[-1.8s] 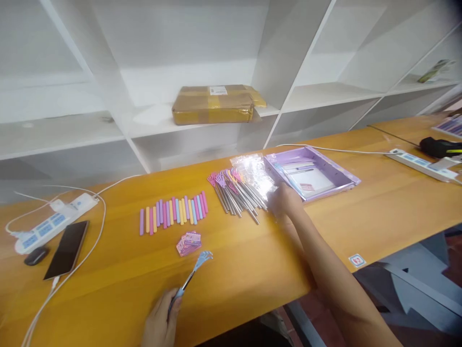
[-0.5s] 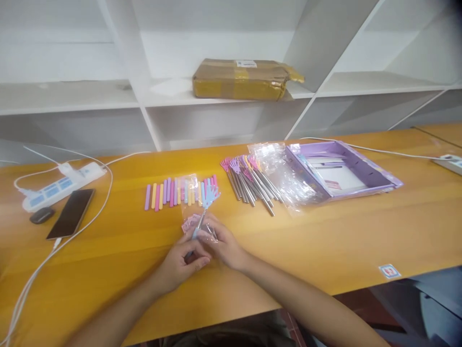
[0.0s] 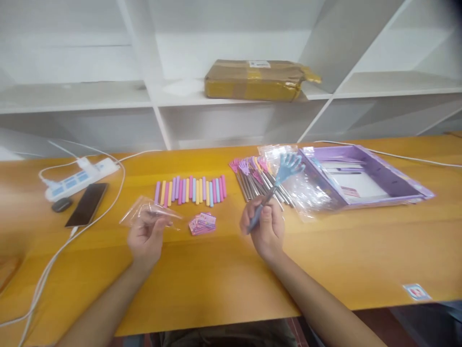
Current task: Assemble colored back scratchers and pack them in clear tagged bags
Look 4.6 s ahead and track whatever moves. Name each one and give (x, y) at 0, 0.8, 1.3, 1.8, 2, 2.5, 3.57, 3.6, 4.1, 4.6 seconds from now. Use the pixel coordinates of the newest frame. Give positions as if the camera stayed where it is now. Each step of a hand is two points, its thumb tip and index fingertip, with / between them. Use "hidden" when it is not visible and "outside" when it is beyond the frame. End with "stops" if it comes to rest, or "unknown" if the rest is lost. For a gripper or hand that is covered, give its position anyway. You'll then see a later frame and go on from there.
blue back scratcher: (269, 197) (202, 224) (202, 227) (194, 226) (194, 225) (188, 226) (178, 219) (179, 219) (170, 218) (174, 212)
clear plastic bag: (150, 214) (150, 212) (177, 219) (166, 213) (165, 209) (145, 202) (141, 206) (143, 206) (157, 208) (169, 209)
left hand: (162, 219)/(158, 225) (163, 211)/(165, 210) (182, 224)/(182, 221) (175, 222)/(177, 221) (179, 224)/(182, 225) (190, 228)/(193, 228) (180, 219)/(185, 220) (180, 219)/(184, 220) (197, 234)/(200, 240) (195, 230)/(196, 225)
right hand: (262, 205)/(252, 206) (215, 228)/(208, 225) (210, 237)/(212, 238) (208, 236)/(208, 245) (207, 237)/(213, 247) (210, 235)/(205, 225) (215, 234)/(218, 245) (215, 235)/(218, 245) (206, 247)/(210, 245) (208, 258)/(203, 238)

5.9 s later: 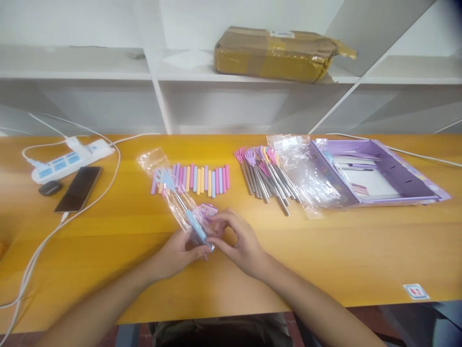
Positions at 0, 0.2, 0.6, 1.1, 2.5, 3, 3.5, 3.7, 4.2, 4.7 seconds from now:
blue back scratcher: (186, 208) (181, 207) (184, 208) (188, 208) (217, 241) (183, 246) (213, 241) (213, 244) (185, 257) (192, 284)
clear plastic bag: (177, 198) (174, 198) (177, 199) (181, 196) (215, 235) (181, 241) (209, 238) (210, 242) (184, 253) (190, 272)
pink paper tag: hidden hidden hidden hidden hidden hidden hidden hidden (205, 212) (215, 205)
left hand: (210, 247)/(209, 242) (209, 243)/(208, 237) (209, 245)/(206, 242) (207, 248)/(208, 242) (220, 283)/(231, 274) unknown
right hand: (209, 239)/(210, 221) (207, 238)/(212, 244) (207, 239)/(207, 257) (211, 238)/(204, 263) (223, 279)/(215, 292) (194, 284)/(199, 291) (238, 260)/(232, 269) (239, 264)/(232, 271) (212, 214)/(216, 209) (219, 207)/(224, 213)

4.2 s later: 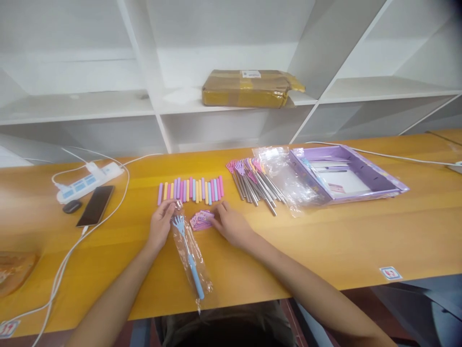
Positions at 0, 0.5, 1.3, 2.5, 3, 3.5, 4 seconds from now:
blue back scratcher: (190, 256) (197, 278) (205, 286) (216, 284) (216, 284) (216, 286) (213, 291)
clear plastic bag: (189, 254) (195, 268) (205, 275) (214, 274) (215, 272) (216, 278) (212, 283)
pink paper tag: (205, 218) (212, 211) (208, 211) (208, 218) (208, 228) (208, 231) (204, 233)
left hand: (175, 204)/(178, 203) (188, 214)/(187, 216) (202, 233)/(194, 226) (190, 228)/(203, 217) (190, 229)/(208, 213) (207, 237)/(212, 226) (205, 233)/(210, 231)
right hand: (211, 219)/(215, 215) (216, 212)/(220, 217) (210, 216)/(213, 217) (217, 217)/(212, 216) (219, 220)/(212, 214) (212, 226)/(206, 225) (207, 234)/(214, 230)

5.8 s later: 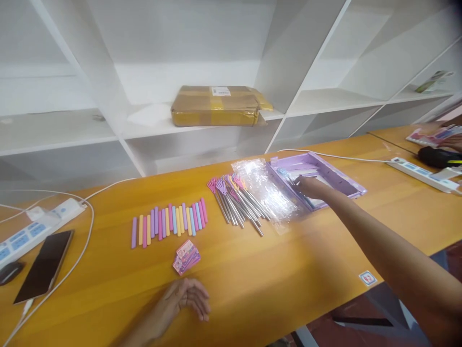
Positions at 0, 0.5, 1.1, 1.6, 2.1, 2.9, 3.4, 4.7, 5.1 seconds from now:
metal scratcher rod with purple claw: hidden hidden hidden (249, 210) (252, 206) (282, 233) (229, 229) (222, 241) (227, 244)
purple handle sleeve: (134, 232) (134, 232) (134, 232) (134, 232) (134, 232) (126, 235) (175, 244) (176, 256) (177, 259)
left hand: (187, 277)/(208, 301) (194, 291)/(201, 302) (172, 274)/(179, 277) (141, 255)/(146, 256) (127, 242)/(121, 237) (122, 242)/(120, 240) (166, 249)/(169, 248) (173, 256)/(178, 249) (175, 261)/(180, 254)
right hand: (293, 171)/(298, 172) (274, 202)/(270, 202) (244, 206)/(247, 207) (244, 205)/(248, 208) (256, 211)/(258, 213) (266, 243)/(265, 243) (225, 220)/(225, 226) (219, 230)/(220, 239) (223, 234)/(223, 246)

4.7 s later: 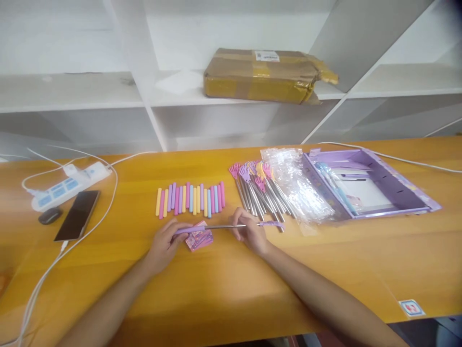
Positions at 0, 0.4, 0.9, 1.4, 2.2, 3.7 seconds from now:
metal scratcher rod with purple claw: (240, 226) (245, 230) (235, 217) (229, 214) (230, 223) (222, 237)
purple handle sleeve: (189, 230) (191, 233) (188, 228) (180, 224) (182, 235) (189, 244)
left hand: (187, 230)/(192, 225) (188, 235)/(194, 229) (183, 228)/(189, 221) (177, 224)/(177, 218) (181, 233)/(176, 231) (186, 242)/(187, 244)
right hand: (239, 214)/(237, 224) (242, 219)/(240, 231) (265, 201)/(250, 209) (257, 204)/(256, 207) (258, 211)/(255, 220) (244, 225)/(245, 237)

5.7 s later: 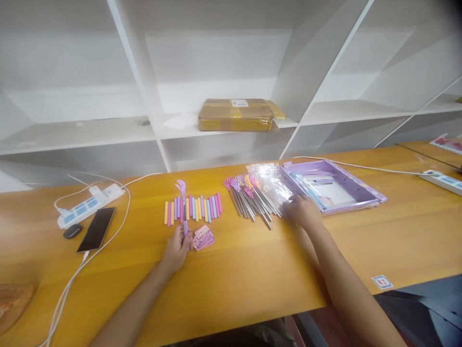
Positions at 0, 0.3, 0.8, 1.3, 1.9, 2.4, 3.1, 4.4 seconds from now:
metal scratcher rod with purple claw: (183, 206) (185, 206) (217, 234) (216, 246) (226, 238) (238, 246) (227, 253) (225, 272)
purple handle sleeve: (186, 232) (187, 234) (193, 240) hidden hidden (137, 268) (200, 262) (203, 278)
left hand: (191, 234)/(190, 236) (190, 233)/(190, 236) (194, 242)/(197, 241) (201, 250)/(202, 247) (126, 257)/(131, 254) (135, 270)/(139, 265) (196, 263)/(197, 263) (199, 280)/(205, 276)
right hand: (287, 203)/(290, 201) (290, 191)/(293, 186) (229, 233)/(225, 230) (237, 245)/(225, 240) (318, 226)/(301, 221) (320, 232)/(316, 226) (258, 250)/(247, 249) (242, 266)/(242, 271)

